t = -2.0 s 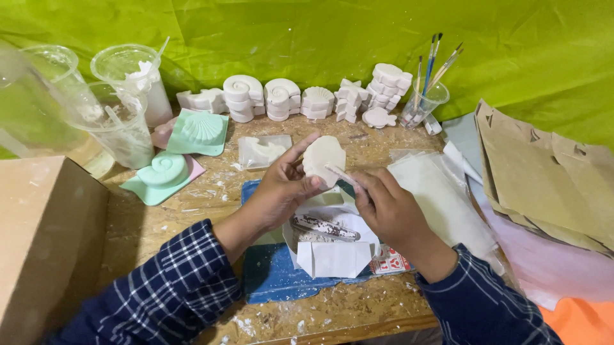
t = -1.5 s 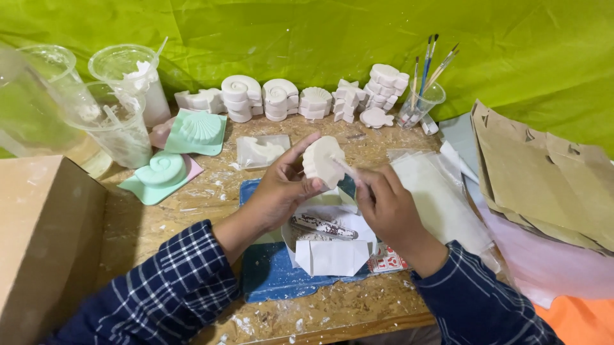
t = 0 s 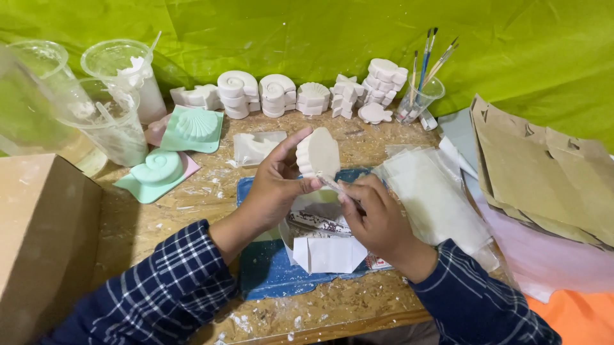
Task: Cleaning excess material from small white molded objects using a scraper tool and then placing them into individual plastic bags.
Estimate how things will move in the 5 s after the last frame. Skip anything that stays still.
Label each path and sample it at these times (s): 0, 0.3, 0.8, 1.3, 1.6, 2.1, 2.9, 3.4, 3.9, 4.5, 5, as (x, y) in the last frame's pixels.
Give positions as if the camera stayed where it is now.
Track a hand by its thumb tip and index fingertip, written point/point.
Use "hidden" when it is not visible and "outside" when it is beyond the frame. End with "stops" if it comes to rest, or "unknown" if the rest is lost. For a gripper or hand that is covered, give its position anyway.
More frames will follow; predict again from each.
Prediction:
white plaster scallop shell: (319, 153) (322, 156) (321, 161) (322, 168) (325, 172) (327, 173) (329, 176) (330, 178) (326, 172) (317, 158) (316, 158)
flat scraper stick: (335, 187) (338, 184) (346, 171) (350, 164) (354, 162) (347, 172) (340, 180) (338, 187) (345, 174) (337, 185) (339, 182)
left hand: (326, 184)/(308, 127) (329, 190)/(314, 128) (316, 177)/(313, 126) (308, 177)/(316, 129) (315, 185)/(322, 134) (322, 193)/(327, 138) (325, 197)/(327, 143) (325, 198)/(328, 146) (326, 191)/(324, 138) (320, 182)/(304, 131) (320, 181)/(301, 133)
right hand: (347, 193)/(347, 190) (352, 190)/(351, 188) (356, 182)/(354, 179) (359, 178)/(358, 178) (360, 177)/(360, 177) (356, 184)/(355, 185) (353, 188)/(351, 186) (352, 192)/(349, 192) (357, 185)/(355, 184) (352, 191)/(347, 187) (350, 193)/(348, 190)

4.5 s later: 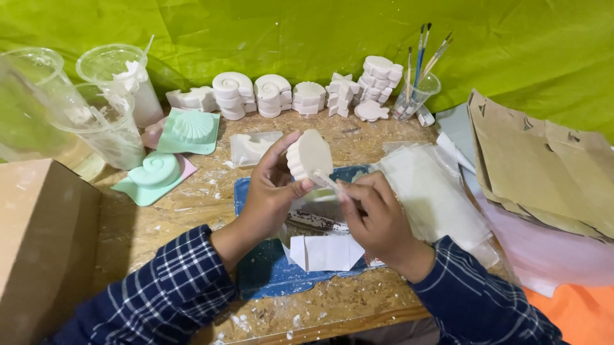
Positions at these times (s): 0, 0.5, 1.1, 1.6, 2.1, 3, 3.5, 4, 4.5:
white plaster scallop shell: (310, 157) (309, 157) (312, 161) (314, 166) (316, 170) (313, 172) (310, 170) (331, 185) (321, 175)
flat scraper stick: (331, 184) (334, 180) (331, 187) (343, 167) (342, 172) (346, 164) (336, 177) (361, 161) (355, 162)
left hand: (313, 181)/(297, 131) (313, 181)/(294, 133) (304, 176)/(299, 129) (300, 177)/(302, 133) (297, 180)/(308, 136) (285, 166)/(311, 138) (280, 163)/(308, 137) (311, 171)/(335, 145) (325, 203)/(314, 151)
right hand: (346, 190)/(342, 185) (344, 191)/(342, 189) (346, 192)/(343, 189) (353, 183)/(351, 181) (353, 185)/(351, 184) (357, 177)/(355, 179) (348, 184)/(347, 185) (345, 175)/(342, 173) (360, 169)/(349, 183)

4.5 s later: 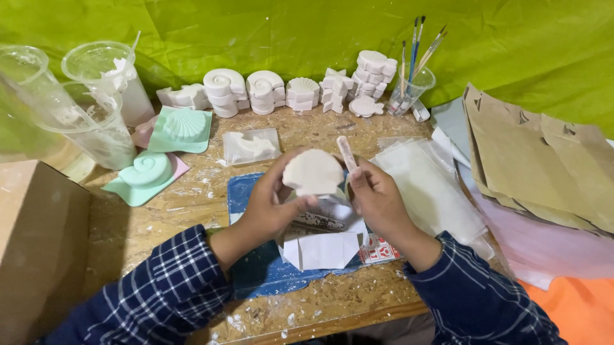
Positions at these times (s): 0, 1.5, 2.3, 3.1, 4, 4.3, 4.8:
white plaster scallop shell: (313, 172) (296, 165) (294, 164) (297, 159) (289, 177) stops
flat scraper stick: (348, 158) (327, 177) (327, 179) (323, 184) (309, 194) (311, 191) (317, 187)
left hand: (317, 201)/(305, 148) (292, 178)/(297, 146) (285, 175)/(295, 147) (278, 164)/(305, 149) (267, 147)/(289, 167) (261, 152)/(281, 164) (265, 156)/(292, 167)
right hand: (353, 165)/(342, 180) (339, 184)/(337, 182) (339, 187)/(336, 186) (338, 194)/(336, 193) (323, 208)/(324, 205) (324, 206)/(327, 203) (328, 204)/(330, 201)

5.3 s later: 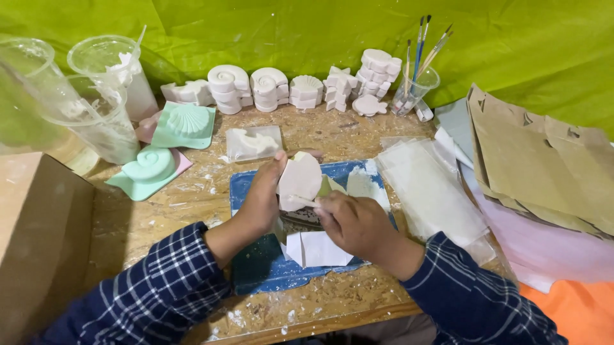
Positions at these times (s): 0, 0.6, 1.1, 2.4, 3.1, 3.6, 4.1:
flat scraper stick: (307, 202) (307, 204) (327, 174) (319, 182) (310, 197) stops
left hand: (285, 143)/(316, 166) (274, 149)/(310, 149) (277, 148)/(311, 152) (285, 161)/(321, 163) (288, 166)/(320, 177) (289, 166)/(317, 185) (286, 166)/(316, 182)
right hand: (326, 206)/(328, 204) (319, 210)/(328, 213) (333, 192)/(335, 195) (330, 194)/(335, 201) (322, 203)/(329, 209) stops

